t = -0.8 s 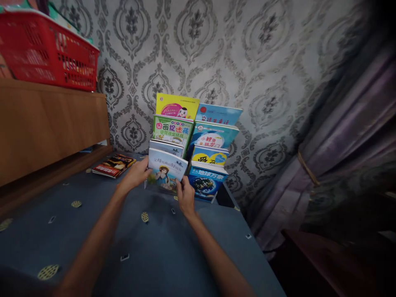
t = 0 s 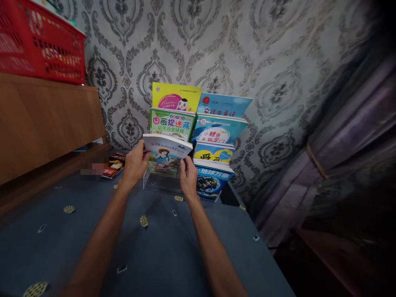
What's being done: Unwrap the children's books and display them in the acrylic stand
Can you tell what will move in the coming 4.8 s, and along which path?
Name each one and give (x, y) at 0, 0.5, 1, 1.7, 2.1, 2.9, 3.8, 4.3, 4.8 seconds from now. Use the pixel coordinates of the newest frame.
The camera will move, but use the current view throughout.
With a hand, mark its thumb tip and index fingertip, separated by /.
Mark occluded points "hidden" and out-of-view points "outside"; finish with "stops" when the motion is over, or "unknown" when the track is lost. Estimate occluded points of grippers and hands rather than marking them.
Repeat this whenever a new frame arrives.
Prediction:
left hand: (149, 153)/(147, 147) (150, 153)/(149, 149) (149, 154)/(150, 150) (148, 154)/(150, 151) (148, 154)/(150, 150) (149, 157)/(151, 156) (154, 152)/(155, 136) (152, 153)/(149, 134) (151, 157)/(152, 150)
right hand: (181, 160)/(177, 157) (181, 161)/(178, 153) (176, 163)/(180, 149) (176, 164)/(178, 151) (176, 164)/(177, 152) (174, 167)/(180, 152) (174, 168)/(176, 159) stops

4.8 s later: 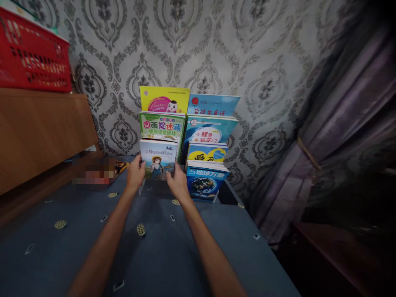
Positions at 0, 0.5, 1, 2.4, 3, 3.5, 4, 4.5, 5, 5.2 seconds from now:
left hand: (144, 162)/(146, 155) (144, 162)/(146, 155) (142, 162)/(143, 155) (143, 162)/(146, 157) (143, 161)/(145, 157) (130, 159)/(136, 152) (135, 162)/(142, 154) (138, 162)/(145, 153) (140, 161)/(146, 154) (140, 159)/(146, 154)

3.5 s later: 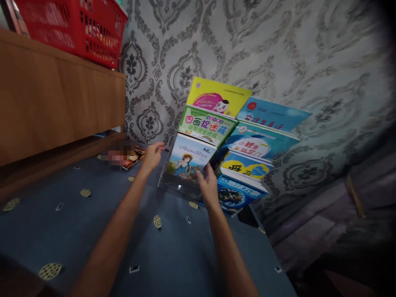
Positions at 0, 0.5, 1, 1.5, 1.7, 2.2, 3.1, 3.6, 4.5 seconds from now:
left hand: (159, 149)/(166, 144) (163, 153)/(171, 147) (166, 154)/(175, 147) (169, 153)/(176, 148) (170, 152)/(176, 149) (169, 151)/(176, 149) (170, 152)/(175, 150) (169, 152)/(175, 149) (174, 147)/(178, 136)

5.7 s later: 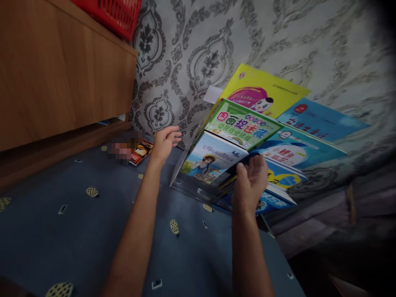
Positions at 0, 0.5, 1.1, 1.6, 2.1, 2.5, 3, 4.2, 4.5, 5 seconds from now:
red and black book with landmark photos: (134, 149) (134, 149) (134, 149) (136, 150) (131, 150) (128, 155) (129, 179) (194, 247) (196, 249) (197, 251)
left hand: (174, 134)/(180, 129) (180, 150)/(190, 139) (180, 154)/(189, 150) (152, 165)/(147, 156) (144, 164)/(139, 153) (137, 168)/(136, 161) (143, 199)/(141, 198) (179, 235)/(164, 237) (186, 230)/(181, 223) (188, 235)/(183, 227)
right hand: (237, 164)/(258, 153) (246, 164)/(268, 152) (210, 196)/(212, 180) (187, 247)/(180, 229) (188, 248)/(181, 232) (188, 247)/(180, 231) (186, 247)/(180, 231) (205, 234)/(197, 228) (199, 239)/(191, 231) (216, 242)/(208, 227)

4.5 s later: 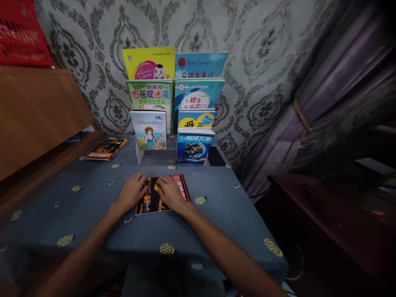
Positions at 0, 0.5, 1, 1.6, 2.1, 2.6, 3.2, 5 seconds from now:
red and black book with landmark photos: (161, 194) (163, 195) (184, 211) (189, 206) (194, 207) (190, 199) (186, 201) (177, 202)
left hand: (147, 184)/(147, 182) (150, 186)/(150, 185) (168, 208)/(164, 207) (182, 187)/(182, 185) (205, 238)/(214, 227) (203, 233)/(209, 220) (192, 189)/(192, 180) unknown
right hand: (158, 187)/(155, 185) (173, 184)/(169, 179) (191, 181)/(189, 182) (194, 171)/(190, 170) (195, 171)/(191, 171) (199, 170)/(194, 167) (197, 170)/(192, 171) (191, 170)/(189, 182)

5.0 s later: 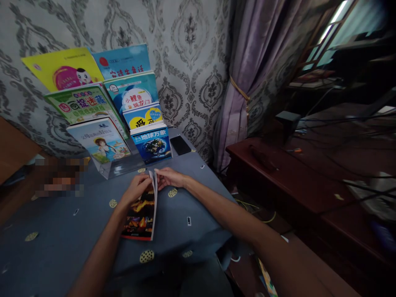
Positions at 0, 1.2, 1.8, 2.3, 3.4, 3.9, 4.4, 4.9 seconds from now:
red and black book with landmark photos: (141, 207) (142, 194) (136, 196) (134, 196) (135, 192) (128, 188) (120, 207) (138, 205)
right hand: (152, 169)/(156, 180) (156, 171)/(158, 173) (158, 171)/(158, 171) (157, 167)/(157, 171) (157, 174)/(155, 170) (151, 178)/(151, 179) (151, 167)/(148, 181) (158, 163)/(155, 173)

